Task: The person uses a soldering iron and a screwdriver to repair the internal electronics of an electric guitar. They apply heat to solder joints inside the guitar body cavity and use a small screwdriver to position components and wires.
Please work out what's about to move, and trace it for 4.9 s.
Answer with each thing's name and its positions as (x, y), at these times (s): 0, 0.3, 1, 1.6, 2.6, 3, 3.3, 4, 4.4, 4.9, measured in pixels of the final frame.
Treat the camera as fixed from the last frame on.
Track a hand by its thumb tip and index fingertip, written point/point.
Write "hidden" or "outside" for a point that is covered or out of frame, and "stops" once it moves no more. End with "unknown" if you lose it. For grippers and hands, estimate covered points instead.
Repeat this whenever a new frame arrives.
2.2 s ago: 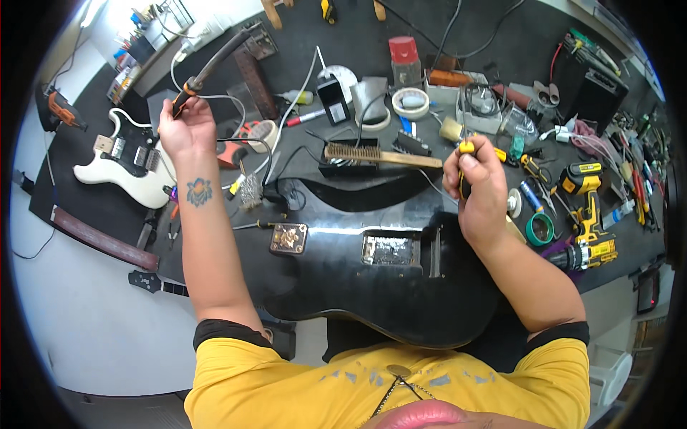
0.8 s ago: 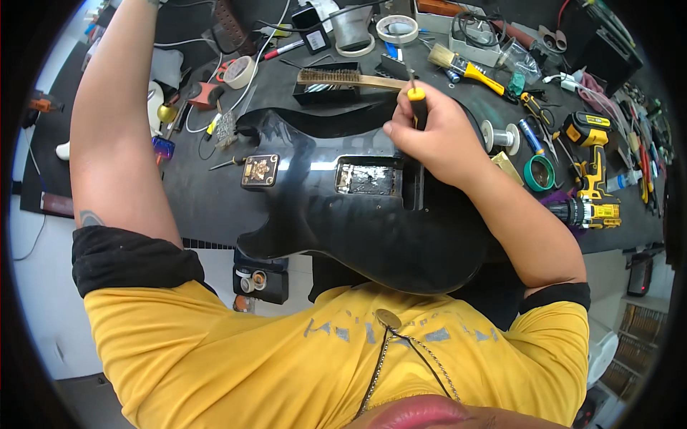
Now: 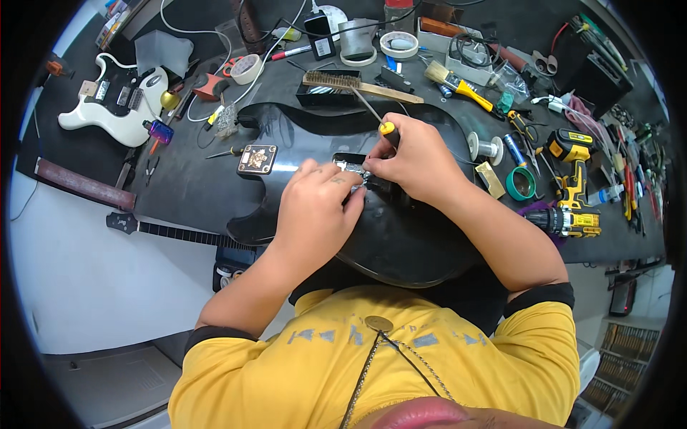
yellow and black screwdriver with thick handle: (385, 128) (391, 121) (387, 148) (393, 139) (427, 86) (465, 87) (491, 115) (478, 121) stops
left hand: (357, 192)/(356, 183) (363, 169)/(359, 165) (367, 169)/(365, 164) (367, 171)/(364, 169) (362, 171)/(359, 168) (276, 168)/(274, 165) (200, 291)/(178, 274) (215, 139)/(213, 123) (195, 99)/(193, 92) (192, 98)/(195, 92)
right hand: (376, 164)/(384, 147) (381, 159)/(390, 139) (384, 162)/(388, 145) (386, 157)/(392, 143) (427, 100)/(432, 100) (475, 98)/(484, 93) (497, 120)/(505, 107) (401, 168)/(400, 148) (401, 183)/(396, 161) (386, 181)/(386, 164)

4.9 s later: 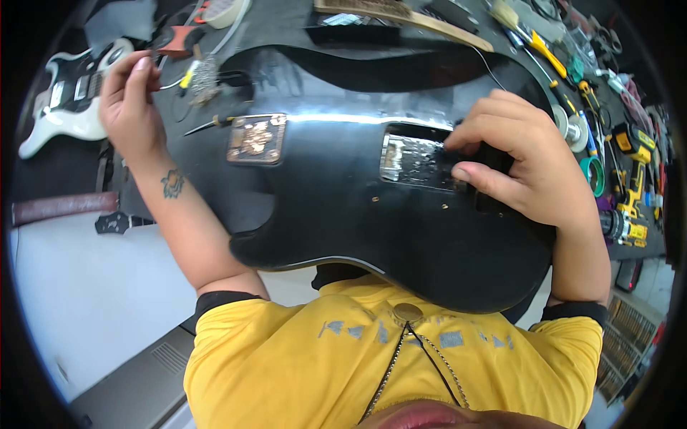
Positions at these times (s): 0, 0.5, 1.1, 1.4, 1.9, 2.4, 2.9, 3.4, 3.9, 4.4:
yellow and black screwdriver with thick handle: (556, 89) (556, 89) (556, 89) (556, 89) (556, 89) (551, 87) (618, 96) (472, 19) (317, 66) (314, 70)
slim yellow and black screwdriver: (213, 123) (217, 102) (181, 110) (140, 127) (188, 108) (196, 148) (196, 148) (196, 148) hidden hidden
left hand: (144, 66)/(148, 56) (196, 120)/(196, 103) (173, 135)/(169, 123) (135, 117)/(138, 111) (174, 127)/(170, 119) (168, 110)/(159, 92) (222, 135)/(211, 59) (429, 110)/(446, 7) (382, 111)/(351, 62) (383, 117)/(356, 66)
right hand: (465, 172)/(466, 146) (451, 160)/(452, 139) (453, 167)/(459, 151) (456, 167)/(462, 152) (487, 142)/(487, 123) (568, 98)/(570, 88) (604, 95)/(604, 81) (591, 115)/(566, 21) (444, 151)/(446, 140) (429, 152)/(430, 139)

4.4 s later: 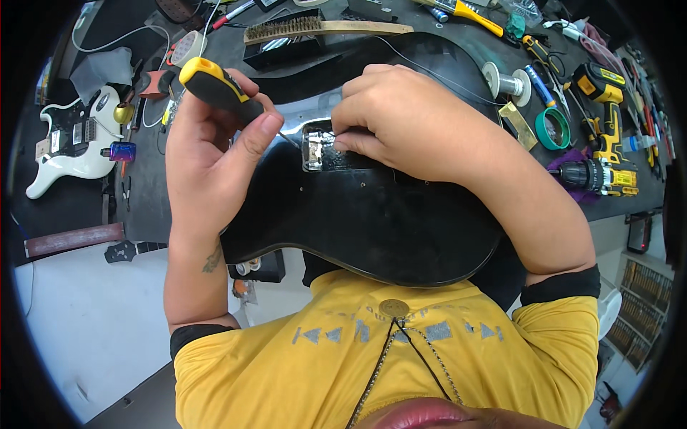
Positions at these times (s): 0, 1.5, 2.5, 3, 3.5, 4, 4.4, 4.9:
yellow and black screwdriver with thick handle: (231, 99) (256, 127) (262, 112) (233, 105) (245, 108) (248, 103) (248, 98) (206, 99)
left hand: (278, 121)/(253, 89) (301, 167)/(287, 124) (308, 138)/(294, 108) (284, 127)/(259, 93) (292, 135)/(274, 100) (293, 133)/(274, 96) (295, 132)/(273, 94) (242, 120)/(231, 92)

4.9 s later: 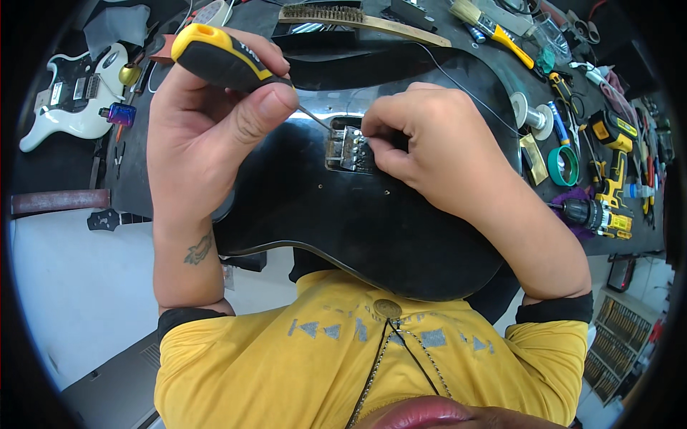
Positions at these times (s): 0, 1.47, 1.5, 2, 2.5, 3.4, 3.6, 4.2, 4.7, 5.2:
yellow and black screwdriver with thick handle: (242, 66) (267, 75) (273, 77) (303, 83) (295, 80) (298, 78) (299, 77) (303, 75) stops
left hand: (287, 99)/(273, 65) (308, 121)/(288, 74) (312, 124)/(292, 77) (327, 126)/(312, 91) (324, 109)/(311, 81) (325, 112)/(314, 85) (334, 109)/(317, 82) (332, 113)/(316, 85) (334, 119)/(319, 86) (331, 114)/(317, 87)
right hand: (385, 143)/(388, 134) (391, 151)/(375, 139) (390, 151)/(374, 138) (392, 148)/(375, 135) (389, 143)/(374, 132) (394, 147)/(379, 136) (392, 146)/(378, 136) stops

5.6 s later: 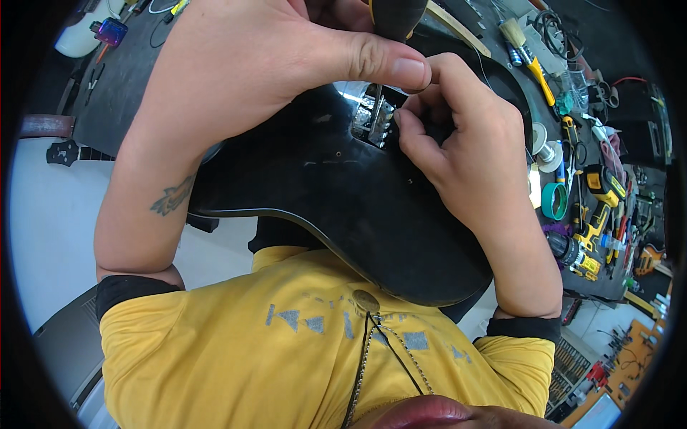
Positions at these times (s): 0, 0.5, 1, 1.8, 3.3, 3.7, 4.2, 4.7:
yellow and black screwdriver with thick handle: (394, 24) (397, 24) (399, 24) (395, 23) outside hidden (119, 85) hidden
left hand: (404, 75)/(396, 42) (408, 80)/(409, 39) (405, 81)/(407, 40) (399, 82)/(396, 43) outside unknown
right hand: (417, 115)/(417, 90) (420, 117)/(423, 54) (420, 114)/(424, 41) (417, 116)/(420, 43) (415, 122)/(424, 97) (423, 118)/(448, 111) (434, 106)/(454, 103) (434, 110)/(453, 106)

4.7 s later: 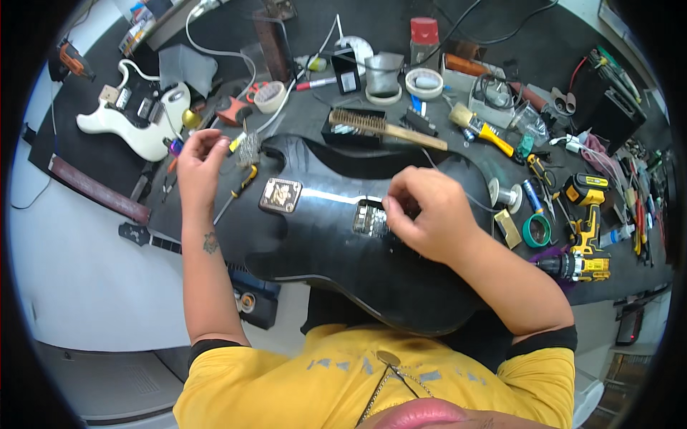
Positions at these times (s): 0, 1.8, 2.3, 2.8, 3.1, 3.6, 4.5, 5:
soldering iron with orange and black handle: hidden outside (119, 57) (131, 159) (244, 98) (308, 80) (308, 119) (310, 119)
strand of solder wire: (435, 166) (435, 166) (429, 160) (424, 154) (426, 148) (418, 154) (390, 214) (387, 208)
left hand: (226, 138)/(222, 130) outside outside/(149, 6) (107, 105)/(134, 108) (157, 88)/(189, 74) (258, 32)/(274, 33) (269, 57)/(290, 60) (273, 58)/(294, 59)
right hand: (396, 203)/(405, 197) (382, 220)/(392, 209) (441, 151)/(445, 148) (428, 157)/(439, 144) (435, 159)/(444, 151) (429, 161)/(430, 153) (412, 203)/(410, 203) (410, 200)/(409, 193)

